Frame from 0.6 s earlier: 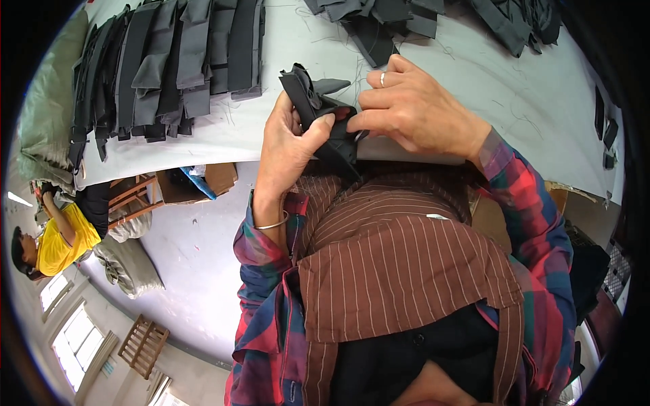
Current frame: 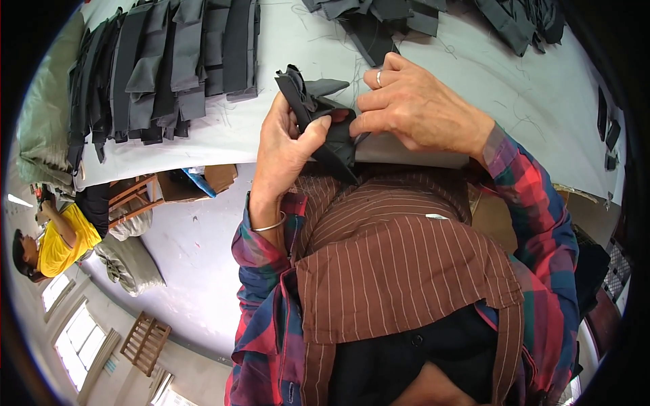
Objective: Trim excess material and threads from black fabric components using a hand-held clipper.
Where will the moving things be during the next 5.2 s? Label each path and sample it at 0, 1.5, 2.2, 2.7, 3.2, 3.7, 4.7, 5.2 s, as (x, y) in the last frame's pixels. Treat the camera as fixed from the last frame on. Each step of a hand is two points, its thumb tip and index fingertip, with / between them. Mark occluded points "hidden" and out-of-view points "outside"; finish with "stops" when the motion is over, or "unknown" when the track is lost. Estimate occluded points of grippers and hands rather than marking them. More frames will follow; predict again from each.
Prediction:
bunch of black fabric strips: (318, 119) (319, 119) (316, 119) (314, 119) (291, 146) (243, 182) (251, 215) (273, 230)
thread clipper with neon yellow ribbon: (363, 136) (361, 128) (353, 143) (371, 137) (393, 129) (377, 99) (343, 190) (368, 185)
right hand: (374, 128)/(373, 132) (370, 133)/(359, 122) (358, 144)/(348, 131) (352, 141)/(353, 135) (388, 139)/(382, 121) (362, 111)/(361, 97) (321, 199)/(322, 195) (345, 197)/(340, 177)

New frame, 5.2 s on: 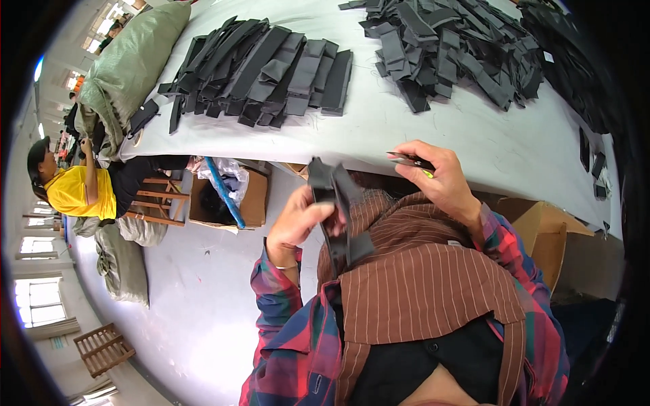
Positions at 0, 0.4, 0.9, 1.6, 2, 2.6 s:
bunch of black fabric strips: (335, 203) (203, 66) (195, 64) (205, 46) stops
thread clipper with neon yellow ribbon: (414, 161) (420, 162) (435, 144) (514, 180) (490, 100) (499, 123)
long black fabric strip: (490, 84) (490, 84) (490, 84) (490, 84) (474, 74) (490, 85)
left hand: (331, 209)/(339, 203) (212, 65)/(196, 51) (198, 67)/(202, 55) unknown
right hand: (399, 170)/(397, 156) (408, 164)/(406, 157) (436, 147)/(434, 137) (506, 178)/(508, 174) (485, 109)/(489, 89) (486, 119)/(480, 115)

